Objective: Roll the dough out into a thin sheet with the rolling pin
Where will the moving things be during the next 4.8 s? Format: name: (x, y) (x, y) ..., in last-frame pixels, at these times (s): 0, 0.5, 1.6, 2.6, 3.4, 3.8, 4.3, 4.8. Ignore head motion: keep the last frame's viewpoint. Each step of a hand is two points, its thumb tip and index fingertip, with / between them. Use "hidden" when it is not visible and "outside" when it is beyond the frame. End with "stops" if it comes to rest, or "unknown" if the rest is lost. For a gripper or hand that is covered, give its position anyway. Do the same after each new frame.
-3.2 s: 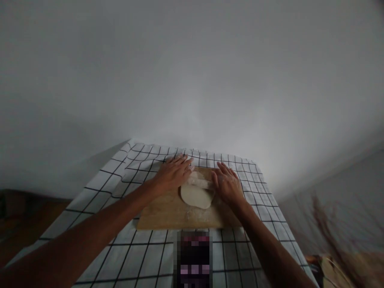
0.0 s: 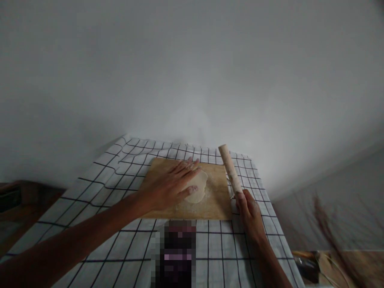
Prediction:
wooden rolling pin: (233, 176) (229, 181) (203, 188) (196, 181) (193, 196) (192, 178) (194, 181) (195, 185)
left hand: (193, 187)/(201, 169) (190, 178)/(192, 165) (188, 172)/(191, 160) (179, 178)/(181, 166) (181, 195)/(186, 180) (181, 172)/(182, 161) (182, 173)/(186, 162) (183, 182)/(187, 168)
right hand: (240, 194)/(236, 203) (232, 197)/(237, 208) (218, 175)/(215, 168) (206, 165)/(206, 166) (211, 204)/(210, 190) (206, 165)/(205, 163) (210, 172)/(209, 165) (210, 182)/(208, 172)

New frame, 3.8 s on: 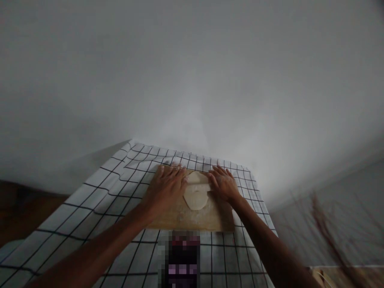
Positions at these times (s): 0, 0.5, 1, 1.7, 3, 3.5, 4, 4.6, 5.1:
wooden rolling pin: (196, 187) (198, 190) (199, 195) (199, 192) (204, 205) (206, 188) (203, 211) (206, 183) (207, 201)
left hand: (186, 181)/(187, 169) (188, 182)/(191, 171) (188, 191)/(191, 177) (188, 187)/(192, 173) (188, 208)/(194, 188) (194, 175)/(196, 165) (189, 217)/(198, 196) (196, 168)/(197, 161) (184, 175)/(186, 168)
right hand: (210, 175)/(208, 172) (213, 181)/(212, 174) (214, 192)/(212, 181) (215, 189)/(213, 179) (214, 213)/(219, 205) (219, 174)/(217, 170) (222, 224)/(217, 207) (218, 164)/(216, 165) (221, 210)/(219, 200)

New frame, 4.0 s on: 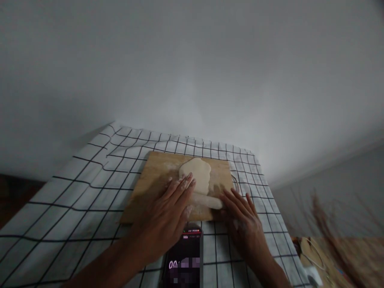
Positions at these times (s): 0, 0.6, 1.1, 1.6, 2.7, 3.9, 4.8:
wooden rolling pin: (204, 201) (206, 169) (207, 189) (241, 175) (245, 175) (236, 180) (204, 187)
flattened sheet of dough: (194, 180) (194, 180) (194, 180) (195, 181) (194, 188) (190, 185) (192, 186)
left hand: (187, 208)/(198, 185) (194, 154)/(194, 146) (180, 162)/(182, 154) (195, 172)/(196, 158) (198, 182)/(206, 164) (194, 160)/(199, 158) (190, 173)/(194, 160)
right hand: (225, 212)/(219, 196) (218, 149)/(216, 150) (223, 199)/(221, 188) (249, 188)/(249, 183) (249, 190)/(249, 190) (244, 193)/(244, 192) (223, 178)/(219, 169)

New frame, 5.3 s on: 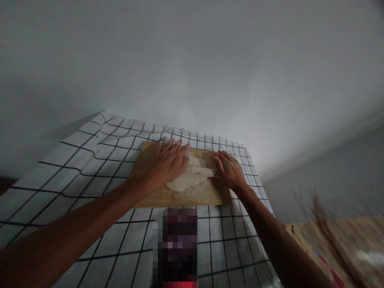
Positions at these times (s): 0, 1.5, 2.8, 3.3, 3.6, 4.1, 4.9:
wooden rolling pin: (199, 170) (202, 167) (199, 165) (204, 179) (233, 152) (218, 155) (213, 156)
left hand: (187, 156)/(188, 145) (191, 150)/(193, 141) (187, 155)/(191, 145) (172, 161)/(185, 151) (197, 163)/(202, 164) (201, 169)/(205, 169) (200, 170)/(204, 167)
right hand: (216, 159)/(213, 156) (217, 156)/(213, 151) (216, 157)/(213, 152) (229, 189)/(224, 181) (227, 168)/(220, 170) (215, 169)/(210, 167) (213, 173)/(212, 177)

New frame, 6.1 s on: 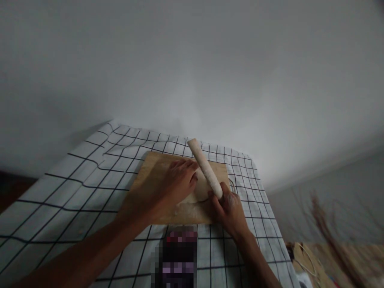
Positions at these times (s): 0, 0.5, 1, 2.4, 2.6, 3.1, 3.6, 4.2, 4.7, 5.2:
wooden rolling pin: (208, 173) (218, 170) (232, 167) (231, 169) (210, 185) (206, 200) (209, 183) (205, 202) (208, 179) (209, 201)
left hand: (194, 174)/(200, 170) (184, 176)/(190, 169) (190, 177)/(190, 169) (191, 173)/(197, 158) (176, 156)/(185, 143) (185, 184)/(193, 173) (198, 163)/(199, 155) (203, 191)/(205, 175) (200, 159)/(199, 151) (202, 193)/(204, 175)
right hand: (212, 192)/(216, 199) (216, 189)/(212, 187) (224, 184)/(216, 180) (230, 184)/(234, 194) (223, 196)/(236, 205) (219, 202)/(229, 200) (223, 169)/(219, 165) (230, 209)/(228, 190) (223, 164)/(219, 159) (229, 209)/(228, 199)

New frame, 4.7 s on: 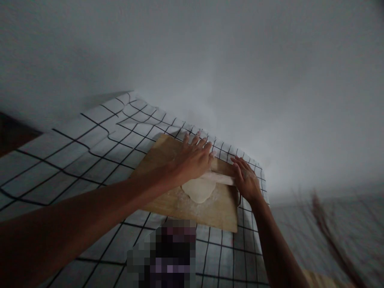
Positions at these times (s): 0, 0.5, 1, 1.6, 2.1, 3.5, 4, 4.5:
wooden rolling pin: (216, 177) (214, 201) (204, 201) (202, 210) (207, 182) (203, 166) (205, 191) (252, 158)
left hand: (214, 154)/(213, 145) (211, 191)/(216, 172) (201, 177)/(206, 161) (195, 196)/(204, 176) (201, 175)/(205, 160) (200, 148)/(202, 138) (203, 200)/(211, 177) (197, 172)/(197, 160)
right hand: (235, 165)/(231, 159) (234, 215)/(233, 204) (226, 216)/(227, 201) (220, 225)/(225, 213) (224, 183)/(224, 171) (226, 150)/(221, 148) (226, 201)/(226, 187) (254, 182)/(247, 182)

